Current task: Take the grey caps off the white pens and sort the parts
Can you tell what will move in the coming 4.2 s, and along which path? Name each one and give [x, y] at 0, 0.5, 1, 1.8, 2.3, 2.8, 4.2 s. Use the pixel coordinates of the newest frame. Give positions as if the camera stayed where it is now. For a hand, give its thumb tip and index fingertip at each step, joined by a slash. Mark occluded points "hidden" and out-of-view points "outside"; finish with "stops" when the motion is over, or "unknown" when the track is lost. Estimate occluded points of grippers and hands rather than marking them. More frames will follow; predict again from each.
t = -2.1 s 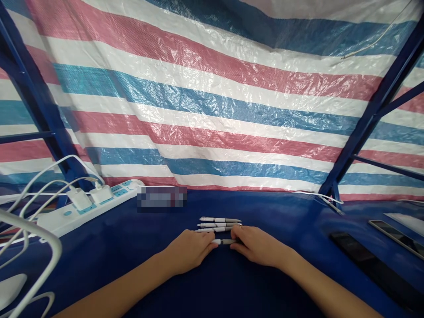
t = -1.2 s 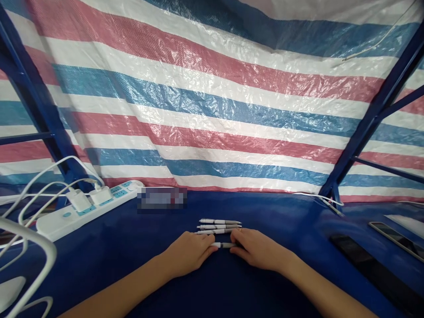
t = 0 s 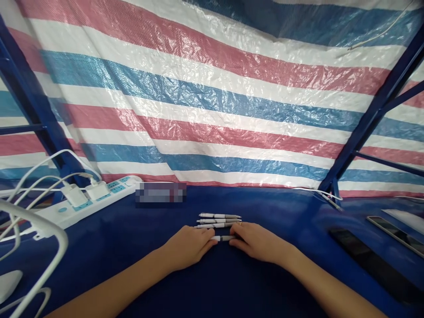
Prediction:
white pen barrel: [209, 238] [209, 238] [209, 237] hidden hidden hidden [208, 216]
grey pen cap: [229, 238] [230, 235] [232, 234] [240, 232] [237, 233] [234, 228] [236, 229]
left hand: [215, 241]/[209, 245] [213, 238]/[209, 243] [214, 240]/[220, 235] [213, 238]/[212, 241] [210, 238]/[208, 243] [209, 240]/[208, 244] [208, 224]/[211, 210]
right hand: [231, 242]/[235, 242] [235, 238]/[235, 237] [234, 238]/[235, 239] [247, 235]/[243, 235] [243, 236]/[241, 237] [237, 239]/[232, 232] [233, 223]/[230, 225]

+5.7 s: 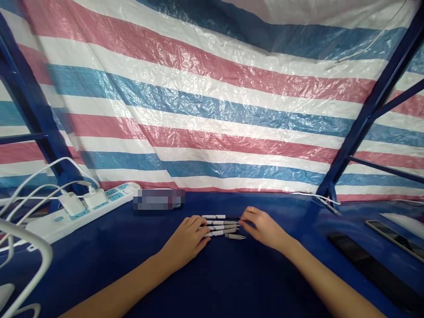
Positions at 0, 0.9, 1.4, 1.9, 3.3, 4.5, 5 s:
right hand: [241, 222]/[240, 224] [230, 245]/[229, 241] [231, 236]/[231, 238] [229, 235]/[229, 235] [229, 232]/[229, 234] [230, 235]/[228, 239] [230, 235]/[230, 231]

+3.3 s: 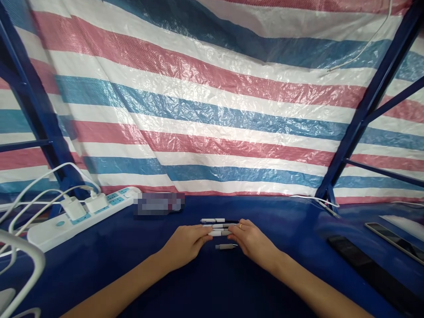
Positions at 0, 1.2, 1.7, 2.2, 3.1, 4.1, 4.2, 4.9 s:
grey pen cap: [227, 232] [230, 237] [228, 236] [228, 232] [230, 226] [234, 217] [232, 220] [231, 237]
left hand: [210, 237]/[214, 233] [213, 239]/[216, 236] [210, 241]/[211, 241] [210, 239]/[209, 241] [208, 236]/[206, 241] [208, 235]/[211, 235] stops
right hand: [228, 236]/[228, 238] [229, 239]/[227, 243] [229, 239]/[229, 235] [233, 237]/[233, 233] [234, 225]/[235, 226] [241, 216]/[244, 220] [238, 221]/[237, 221] [235, 241]/[234, 235]

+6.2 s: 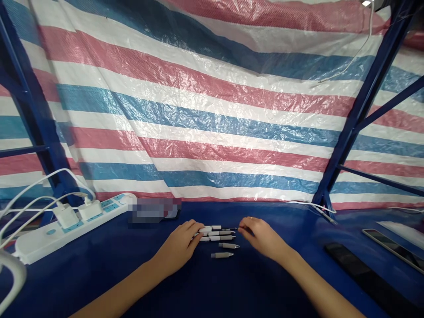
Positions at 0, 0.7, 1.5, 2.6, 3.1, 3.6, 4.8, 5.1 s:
white pen barrel: [204, 230] [216, 223] [211, 223] stops
left hand: [202, 232]/[207, 231] [219, 225]/[216, 221] [201, 244]/[207, 241] [207, 243]/[207, 241] [207, 241]/[205, 243] [206, 240]/[204, 243] [205, 238]/[202, 247] [204, 239]/[202, 246]
right hand: [240, 229]/[240, 232] [236, 248]/[236, 251] [237, 239]/[231, 236] [229, 242]/[225, 241] [231, 239]/[230, 241] [230, 241]/[230, 239] [232, 236]/[233, 236] [232, 234]/[232, 238]

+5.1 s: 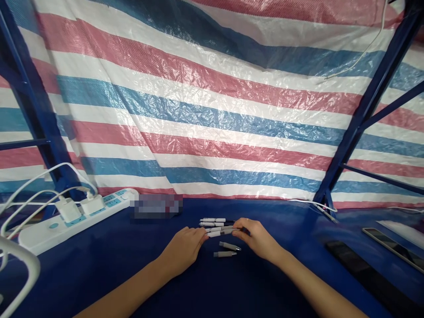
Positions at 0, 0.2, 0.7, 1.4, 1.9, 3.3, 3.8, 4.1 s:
white pen barrel: [210, 234] [207, 232] [207, 226] [207, 226] [213, 234] [209, 215] stops
grey pen cap: [229, 231] [237, 223] [242, 216] [231, 238] stops
left hand: [206, 235]/[204, 242] [204, 232]/[202, 240] [201, 229]/[205, 231] [202, 228]/[207, 226] [209, 235]/[213, 232] [196, 220]/[201, 217] [204, 224]/[205, 213] [205, 225]/[205, 214]
right hand: [234, 231]/[234, 235] [239, 223]/[241, 223] [246, 216]/[247, 218] [236, 241]/[236, 239] [232, 236]/[231, 237] [244, 217]/[241, 218] [242, 216]/[239, 217] [240, 214]/[237, 216]

